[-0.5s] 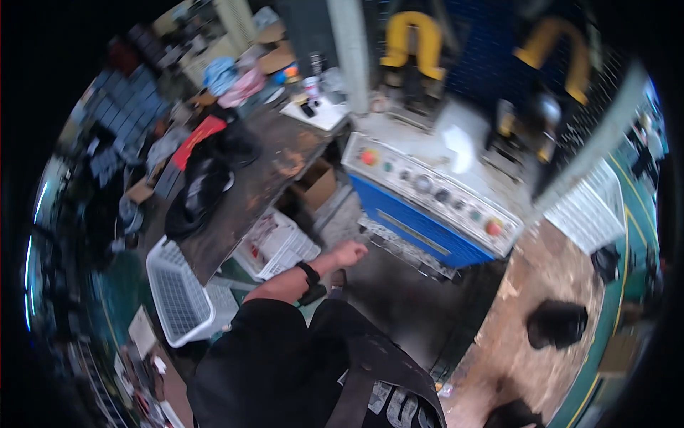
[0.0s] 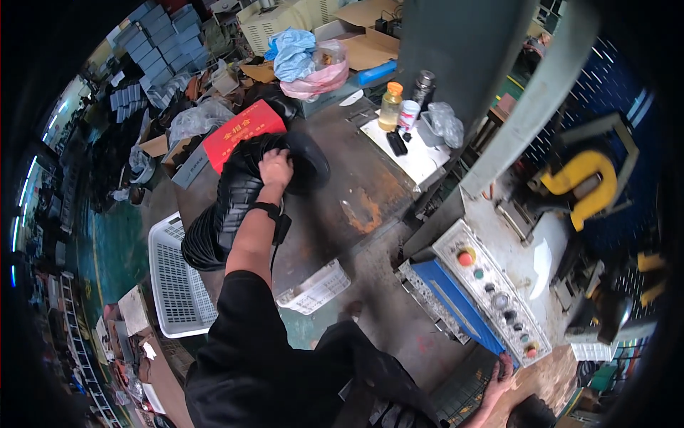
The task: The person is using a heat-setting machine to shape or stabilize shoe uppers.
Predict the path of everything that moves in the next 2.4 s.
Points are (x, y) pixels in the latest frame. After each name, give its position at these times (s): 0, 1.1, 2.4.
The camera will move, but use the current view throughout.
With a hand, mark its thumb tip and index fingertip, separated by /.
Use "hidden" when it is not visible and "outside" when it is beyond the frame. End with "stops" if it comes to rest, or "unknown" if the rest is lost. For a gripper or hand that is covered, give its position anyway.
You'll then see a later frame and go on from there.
black shoe upper: (300, 163) (467, 284) (615, 346)
left hand: (290, 161)/(287, 152) (435, 266)/(444, 263) (638, 289)/(634, 284)
right hand: (499, 365)/(504, 357) (444, 316)/(446, 306) (612, 313)/(610, 315)

